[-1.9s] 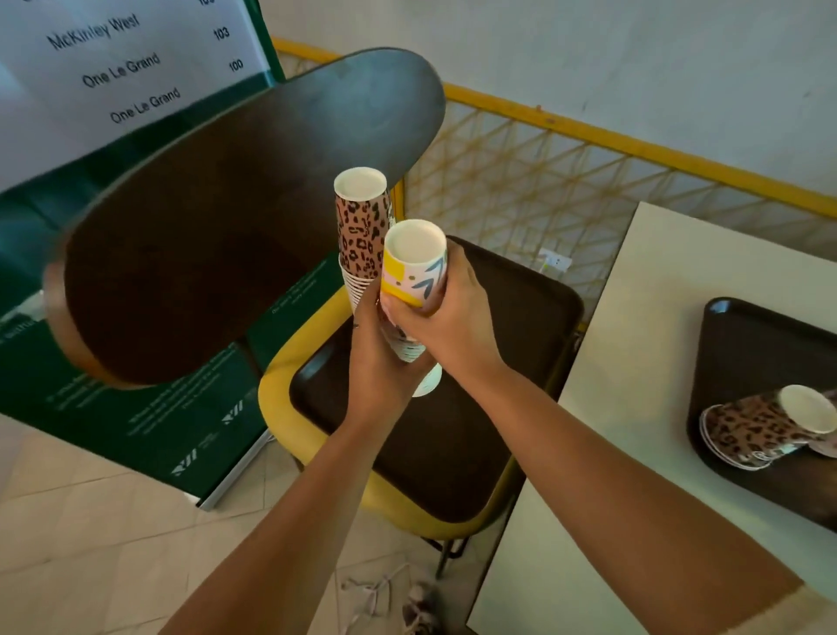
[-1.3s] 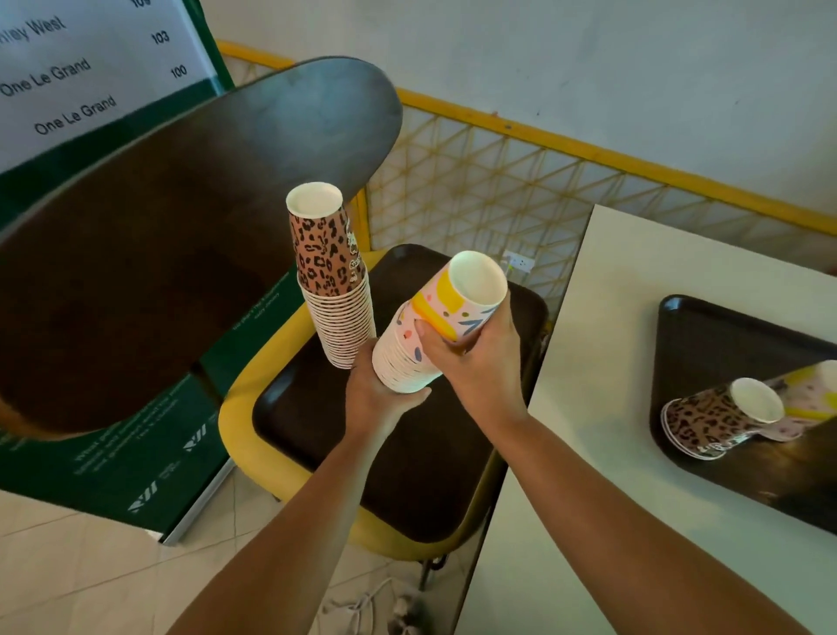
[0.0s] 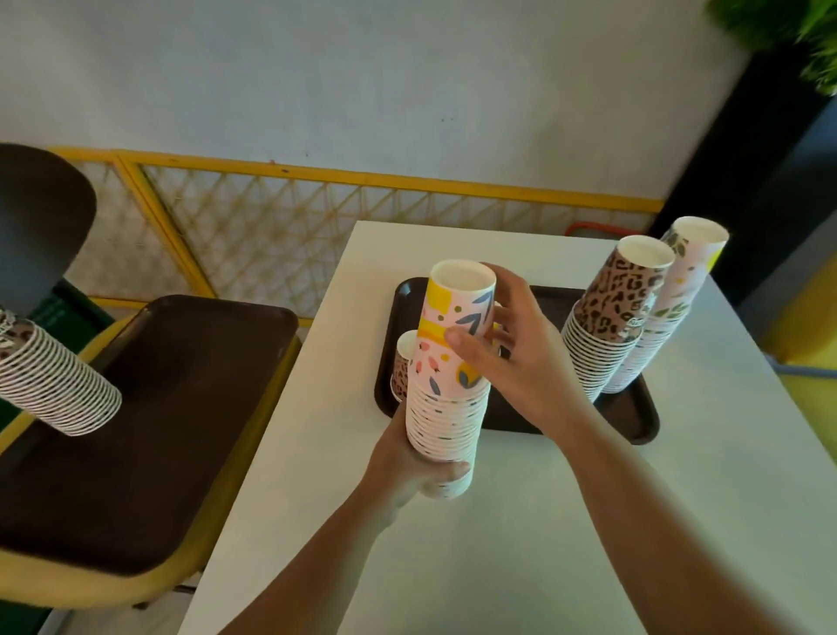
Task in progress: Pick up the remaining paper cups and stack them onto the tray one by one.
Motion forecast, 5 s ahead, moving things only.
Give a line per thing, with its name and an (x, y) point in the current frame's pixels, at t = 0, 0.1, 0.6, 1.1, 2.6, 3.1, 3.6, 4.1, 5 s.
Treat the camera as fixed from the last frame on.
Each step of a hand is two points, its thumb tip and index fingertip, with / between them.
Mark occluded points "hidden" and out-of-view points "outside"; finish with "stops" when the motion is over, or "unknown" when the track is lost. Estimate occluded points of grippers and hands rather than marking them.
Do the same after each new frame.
stack of pink fruit-print paper cups: (447, 386) (457, 388) (449, 377) (436, 401) (438, 384) (441, 393) (438, 383) (446, 379) (440, 388)
pink fruit-print paper cup: (454, 327) (465, 329) (460, 325) (459, 295) (446, 323) (499, 250) (496, 300) (492, 294) (492, 294)
pink fruit-print paper cup: hidden hidden hidden hidden hidden (448, 360) (444, 349) (452, 344) (507, 265)
left hand: (472, 475)/(442, 398) (479, 475)/(448, 399) (466, 466)/(437, 393) (453, 455)/(430, 385) (461, 450)/(433, 383) (461, 451)/(430, 390) (455, 445)/(426, 383) (465, 447)/(438, 385) (458, 447)/(434, 385)
right hand: (443, 333)/(469, 267) (450, 334)/(474, 269) (448, 313)/(467, 274) (452, 280)/(469, 251) (434, 325)/(455, 282) (504, 230)/(514, 226) (485, 292)/(518, 263) (439, 334)/(460, 296) (500, 255)/(534, 232)

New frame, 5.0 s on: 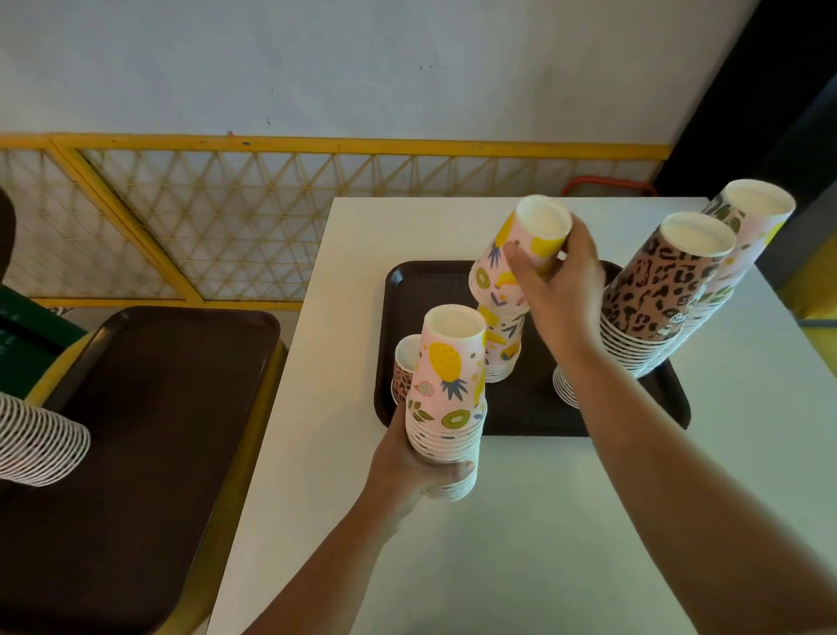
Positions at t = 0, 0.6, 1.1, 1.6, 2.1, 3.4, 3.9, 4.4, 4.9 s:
stack of pink fruit-print paper cups: (447, 403) (450, 406) (451, 411) (449, 401) (455, 410) (453, 407) (453, 442) (449, 412) (453, 408)
pink fruit-print paper cup: (518, 257) (505, 309) (505, 309) hidden hidden hidden hidden hidden hidden
pink fruit-print paper cup: (449, 371) (453, 367) (515, 256) (510, 275) (507, 303) hidden hidden hidden hidden
pink fruit-print paper cup: hidden hidden (455, 382) (451, 372) (459, 376) (513, 290) (513, 290) (513, 290) hidden
pink fruit-print paper cup: hidden hidden hidden hidden hidden (456, 385) (472, 362) (535, 210) (511, 298)
left hand: (475, 475)/(440, 397) (480, 474)/(442, 394) (482, 478)/(444, 401) (478, 468)/(443, 392) (486, 471)/(449, 392) (484, 469)/(448, 395) (487, 474)/(449, 396) (482, 462)/(445, 398) (485, 460)/(448, 396)
right hand: (509, 245)/(548, 211) (436, 372)/(459, 325) (515, 250)/(528, 233) (497, 271)/(537, 233) (444, 370)/(464, 323) (446, 344)/(473, 291) (458, 338)/(474, 303) (526, 184)/(568, 157) (492, 262)/(552, 212)

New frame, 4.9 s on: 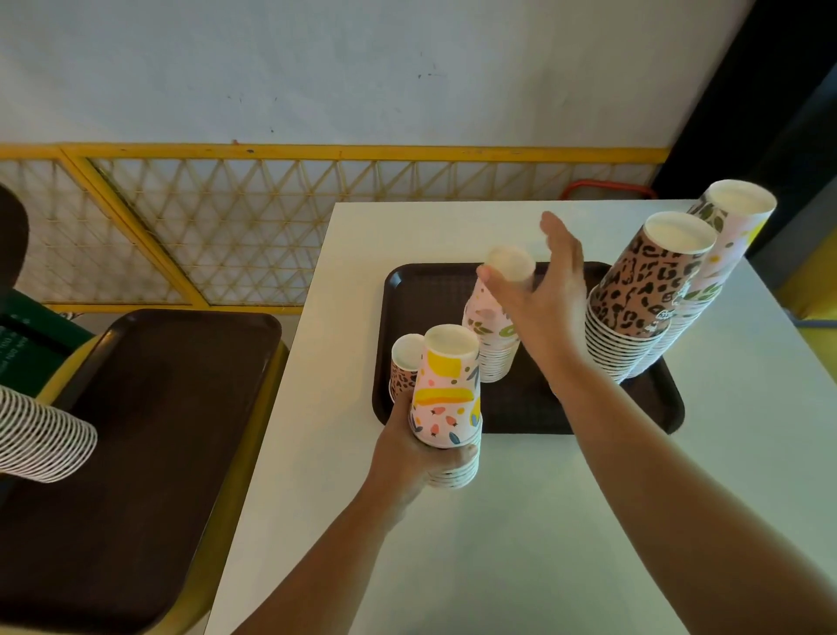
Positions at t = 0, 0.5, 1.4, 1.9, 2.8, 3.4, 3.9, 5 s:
stack of pink fruit-print paper cups: (447, 405) (455, 429) (437, 402) (445, 401) (447, 441) (442, 399) (444, 397) (451, 399)
pink fruit-print paper cup: (447, 386) (458, 392) (508, 233) (489, 300) (489, 300) (489, 300) hidden hidden
pink fruit-print paper cup: hidden hidden (434, 387) (441, 386) (438, 377) (519, 203) (498, 297) (498, 297)
pink fruit-print paper cup: hidden hidden hidden hidden hidden (441, 387) (443, 385) (544, 184)
left hand: (478, 455)/(443, 393) (489, 470)/(447, 389) (472, 455)/(433, 397) (478, 452)/(439, 396) (476, 462)/(431, 387) (474, 450)/(429, 388) stops
right hand: (483, 261)/(541, 213) (434, 373)/(456, 329) (497, 214)/(540, 180) (421, 371)/(450, 307) (430, 353)/(449, 313) (512, 178)/(559, 145) (432, 355)/(472, 290) (525, 163)/(587, 124)

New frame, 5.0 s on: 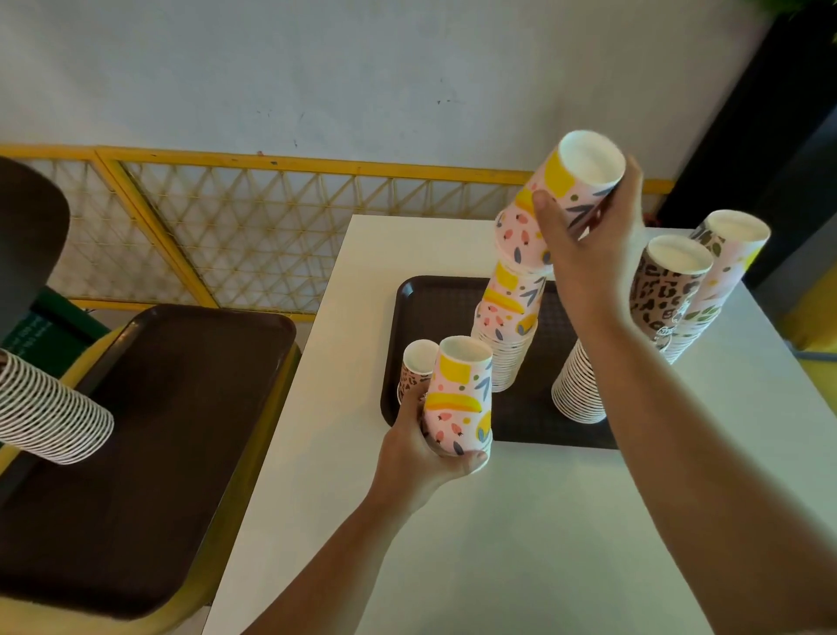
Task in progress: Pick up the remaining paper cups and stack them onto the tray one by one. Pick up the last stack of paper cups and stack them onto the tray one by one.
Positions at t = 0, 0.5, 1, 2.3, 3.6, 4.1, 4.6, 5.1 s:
stack of pink fruit-print paper cups: (459, 402) (457, 396) (465, 437) (483, 364) (531, 267) (421, 310) stops
stack of leopard-print paper cups: (47, 411) (47, 411) (47, 411) (47, 411) (47, 411) (47, 411) (47, 411) outside
pink fruit-print paper cup: (556, 204) (516, 285) (516, 285) hidden hidden hidden hidden hidden
pink fruit-print paper cup: (459, 395) (457, 389) (469, 384) (526, 271) hidden hidden hidden hidden
left hand: (483, 455)/(444, 387) (490, 450)/(440, 382) (501, 451)/(453, 374) (500, 420)/(469, 360) (443, 289)/(454, 283) (314, 362)/(293, 341) (71, 409)/outside (75, 386)/outside
right hand: (540, 185)/(597, 153) (479, 332)/(516, 290) (449, 372)/(473, 333) (450, 377)/(485, 293) (500, 264)/(557, 218) (390, 305)/(408, 250) (132, 381)/(139, 318) (16, 384)/(53, 309)

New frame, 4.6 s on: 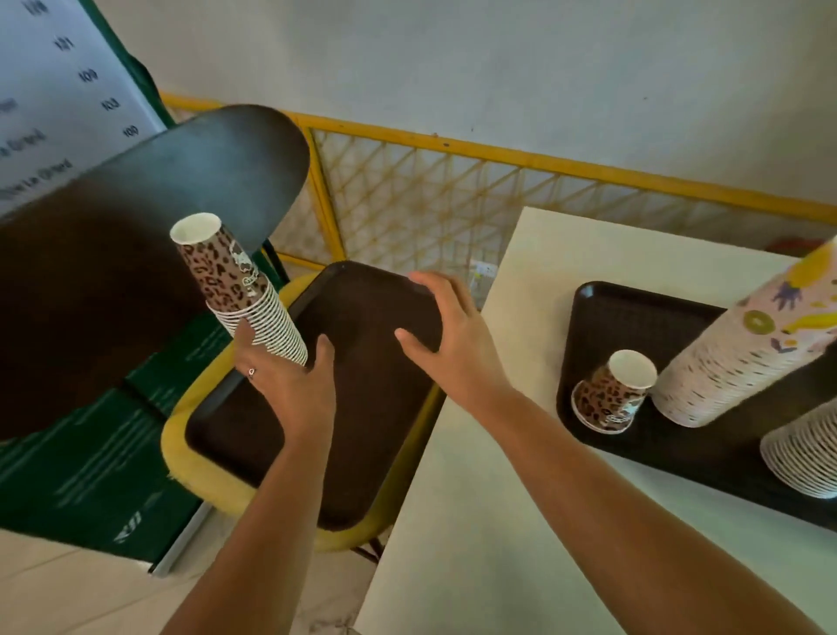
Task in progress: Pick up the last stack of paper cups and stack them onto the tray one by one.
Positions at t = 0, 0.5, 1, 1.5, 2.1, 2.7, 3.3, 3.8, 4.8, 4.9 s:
stack of leopard-print paper cups: (239, 295) (272, 291) (258, 287) (294, 297) (398, 322) (605, 375) (576, 377) (565, 362) (571, 378) (569, 376)
leopard-print paper cup: hidden (255, 257) (246, 263) (288, 275) (398, 280) (648, 331) outside (652, 365) (709, 358) (709, 358)
leopard-print paper cup: hidden hidden hidden hidden hidden hidden (583, 340) (569, 330) (760, 283) (745, 300)
left hand: (323, 336)/(245, 316) (313, 317)/(251, 281) (303, 336)/(256, 292) (328, 357)/(289, 305) (427, 400)/(392, 329) (592, 473)/(559, 390) (589, 457)/(548, 387) (579, 443)/(540, 379) (579, 451)/(543, 384) (578, 451)/(542, 382)
right hand: (393, 325)/(406, 269) (293, 305)/(323, 247) (233, 299)/(277, 251) (265, 308)/(311, 259) (363, 322)/(411, 262) (619, 309)/(668, 264) outside (620, 356)/(675, 325) (795, 247)/(827, 246) (766, 273)/(826, 260)

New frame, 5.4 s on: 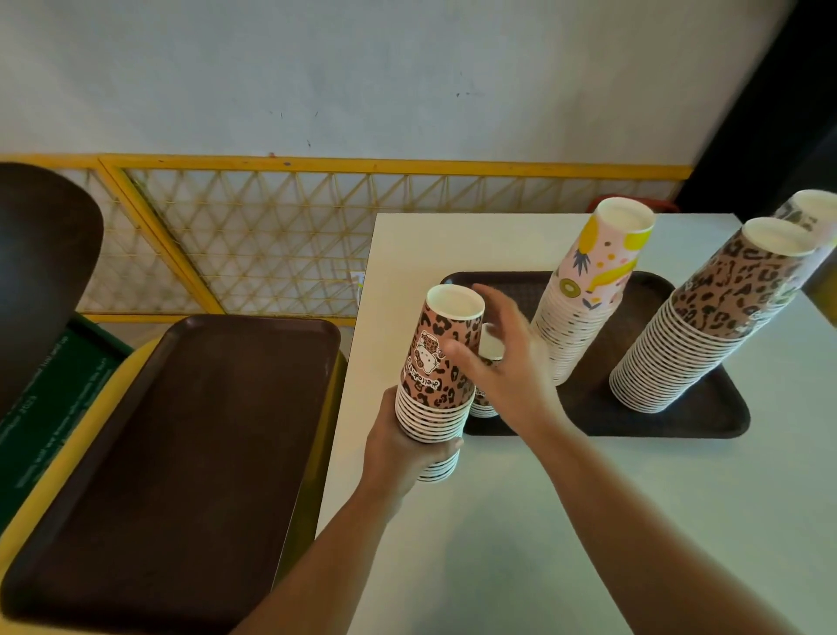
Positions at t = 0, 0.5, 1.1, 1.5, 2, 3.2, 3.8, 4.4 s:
stack of leopard-print paper cups: (438, 380) (437, 415) (435, 387) (441, 387) (437, 405) (441, 414) (437, 399) (443, 397)
leopard-print paper cup: (443, 347) (476, 313) (498, 346) (495, 377) (495, 377) hidden hidden hidden
leopard-print paper cup: hidden hidden (437, 356) (445, 355) (496, 299) hidden hidden hidden
leopard-print paper cup: hidden hidden hidden hidden (440, 384) (457, 354) (528, 276) (502, 328)
right hand: (439, 337)/(471, 285) (479, 290)/(498, 268) (490, 328)/(530, 288) (436, 355)/(465, 306) (498, 283)/(517, 271) (453, 344)/(482, 295) (518, 263)/(566, 229) (434, 374)/(468, 313)

